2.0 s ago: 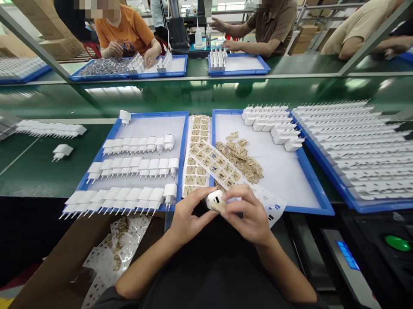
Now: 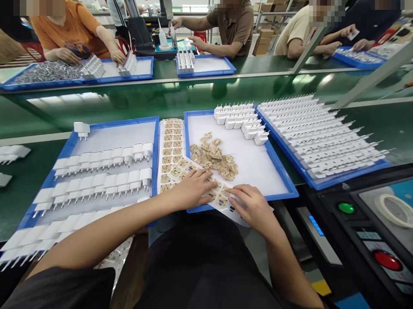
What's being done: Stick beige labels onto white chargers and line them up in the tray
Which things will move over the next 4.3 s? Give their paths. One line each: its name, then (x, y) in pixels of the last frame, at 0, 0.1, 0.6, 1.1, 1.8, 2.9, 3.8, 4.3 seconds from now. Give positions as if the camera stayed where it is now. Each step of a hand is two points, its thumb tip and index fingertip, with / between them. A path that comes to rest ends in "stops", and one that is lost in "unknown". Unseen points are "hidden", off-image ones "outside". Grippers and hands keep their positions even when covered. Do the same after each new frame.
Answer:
white charger: hidden hidden hidden hidden hidden (181, 207) (181, 199) (175, 200)
beige label: hidden hidden hidden hidden (228, 194) (204, 196) (197, 196) (194, 196)
partly used sheet of beige labels: (218, 194) (217, 193) (216, 193) (215, 195) (219, 187) (201, 179) stops
left hand: (212, 198)/(217, 184) (212, 201)/(217, 186) (211, 202)/(214, 186) (213, 205)/(215, 188) (243, 148)/(242, 137) (188, 208)/(183, 193) (193, 203)/(190, 187) (192, 202)/(189, 188)
right hand: (232, 198)/(226, 191) (223, 200)/(219, 192) (221, 198)/(218, 195) (219, 202)/(216, 201) (234, 188)/(230, 191) (211, 205)/(212, 205) (203, 189)/(204, 189) (200, 189)/(202, 189)

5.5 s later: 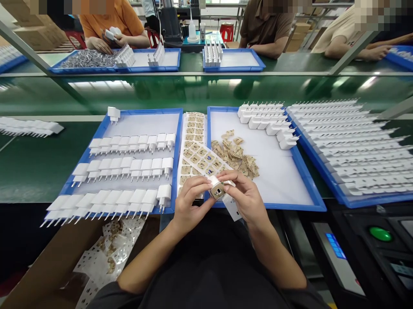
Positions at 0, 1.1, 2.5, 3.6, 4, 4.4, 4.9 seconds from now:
white charger: (216, 188) hidden (110, 127) stops
beige label: (218, 192) (246, 188) hidden hidden hidden hidden hidden
beige label: hidden hidden hidden hidden (253, 196) (253, 192) (252, 180)
partly used sheet of beige labels: (223, 174) (232, 179) (234, 181) (237, 186) (237, 183) (238, 180) (238, 180)
left hand: (214, 195)/(213, 187) (114, 119)/(109, 122) (229, 178)/(231, 168) (231, 200)/(237, 182) (233, 186)/(234, 174) (249, 124)/(248, 110) (243, 126)/(243, 108)
right hand: (224, 185)/(221, 182) (250, 187)/(249, 182) (252, 182)/(246, 178) (244, 185)/(242, 186) (262, 188)/(259, 191) (262, 187)/(258, 190) (261, 182)/(257, 181)

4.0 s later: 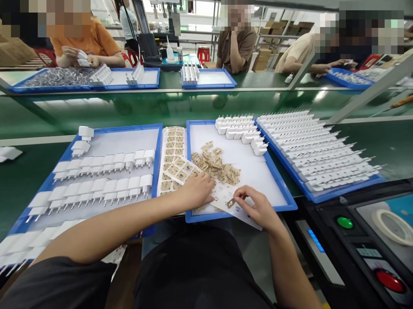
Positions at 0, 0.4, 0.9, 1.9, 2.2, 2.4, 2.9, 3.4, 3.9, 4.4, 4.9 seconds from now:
white charger: (221, 129) (224, 130) (217, 128) (165, 217) (160, 220) (159, 220) (156, 221) (157, 221) (158, 214) stops
beige label: (231, 203) (231, 199) (230, 187) (181, 225) (179, 214) (177, 214) (174, 216) (175, 217) (175, 218) (173, 215) (174, 219)
left hand: (214, 195)/(215, 183) (225, 134)/(223, 121) (216, 138)/(214, 121) (176, 222)/(175, 200) (177, 222)/(171, 204) (176, 222)/(170, 205) (176, 221)/(170, 207) (176, 222)/(170, 209) (176, 219)/(170, 216) (176, 221)/(168, 211) (176, 220)/(170, 214)
right hand: (238, 194)/(236, 197) (238, 193)/(236, 196) (238, 188)/(235, 187) (187, 214)/(187, 215) (186, 204)/(186, 204) (184, 203)/(184, 204) (181, 207)/(183, 207) (181, 206)/(182, 207) (178, 208)/(175, 206) (182, 207)/(177, 206) (179, 209)/(174, 205)

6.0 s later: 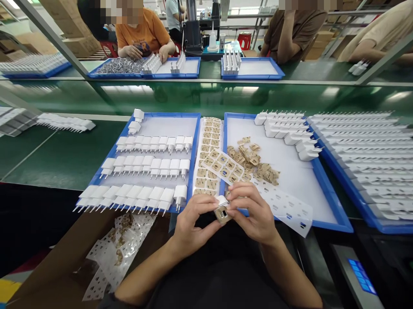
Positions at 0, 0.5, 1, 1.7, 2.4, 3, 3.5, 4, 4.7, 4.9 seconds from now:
white charger: (221, 209) (222, 202) (221, 203) (220, 204) (218, 201) (211, 195) (130, 149) (143, 111) stops
beige label: (223, 214) (225, 213) (225, 213) (221, 209) (219, 204) (236, 230) (262, 168) hidden hidden hidden
left hand: (222, 218)/(218, 206) (223, 213)/(224, 210) (221, 213)/(223, 211) (220, 212)/(218, 204) (216, 209)/(213, 198) (208, 205)/(205, 190) (161, 150)/(150, 136) (150, 114)/(143, 106) (148, 108)/(142, 106) (145, 108)/(139, 106)
right hand: (228, 207)/(226, 209) (229, 207)/(227, 202) (229, 201)/(228, 203) (227, 207)/(223, 201) (224, 193)/(221, 192) (234, 211)/(233, 212) (265, 175)/(264, 168) (270, 183)/(269, 178) (266, 187)/(264, 184) (267, 188)/(265, 184)

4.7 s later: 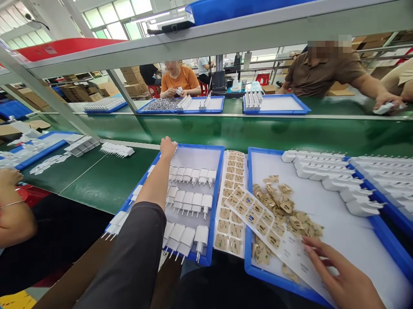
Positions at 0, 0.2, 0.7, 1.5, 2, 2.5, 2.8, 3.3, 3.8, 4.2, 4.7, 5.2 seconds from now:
white charger: hidden hidden hidden (312, 253) (263, 255) (272, 261) (272, 261) (271, 260) (274, 266) (269, 266) stops
beige label: hidden hidden hidden hidden hidden hidden hidden (297, 255) (289, 285) (277, 272) (274, 271) (269, 271)
partly used sheet of beige labels: (281, 238) (281, 238) (281, 238) (281, 238) (288, 243) (288, 245) (287, 244) (290, 250) (299, 253) stops
left hand: (177, 142)/(173, 139) (175, 141)/(170, 139) (177, 146)/(174, 147) (275, 301)/(289, 294) (273, 267)/(265, 241) (282, 272)/(270, 238) (283, 272)/(269, 238) (283, 272)/(269, 238) (276, 273)/(279, 251) (276, 274)/(275, 251) (275, 274)/(272, 251) (271, 271)/(272, 253)
right hand: (306, 251)/(302, 242) (308, 252)/(303, 243) (331, 252)/(320, 241) (319, 268)/(334, 272) (280, 243)/(273, 233) (274, 240)/(271, 233) (273, 239)/(271, 236) (299, 248)/(296, 249) (302, 282)/(301, 281) (288, 267)/(289, 268) (284, 266)/(284, 267) (279, 260)/(283, 265)

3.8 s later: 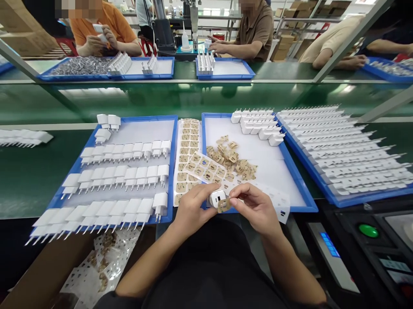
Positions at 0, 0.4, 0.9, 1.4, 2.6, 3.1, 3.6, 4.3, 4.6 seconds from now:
white charger: (217, 198) (214, 199) (214, 199) (213, 201) (205, 197) (204, 199) (206, 202) (208, 204) (209, 205)
beige label: (224, 204) (217, 200) (215, 200) (213, 202) (206, 197) (205, 201) (206, 205) (206, 208) (209, 208)
left hand: (220, 202)/(221, 187) (219, 202)/(218, 187) (219, 203)/(216, 188) (216, 202)/(216, 190) (213, 201)/(208, 186) (209, 201)/(206, 188) (210, 202)/(210, 189) stops
right hand: (232, 199)/(233, 199) (224, 194)/(225, 194) (221, 194)/(223, 195) (219, 191)/(222, 194) (216, 197)/(214, 198) (212, 192)/(208, 192) (210, 200)/(210, 194) (206, 203)/(211, 197) (213, 199)/(212, 198)

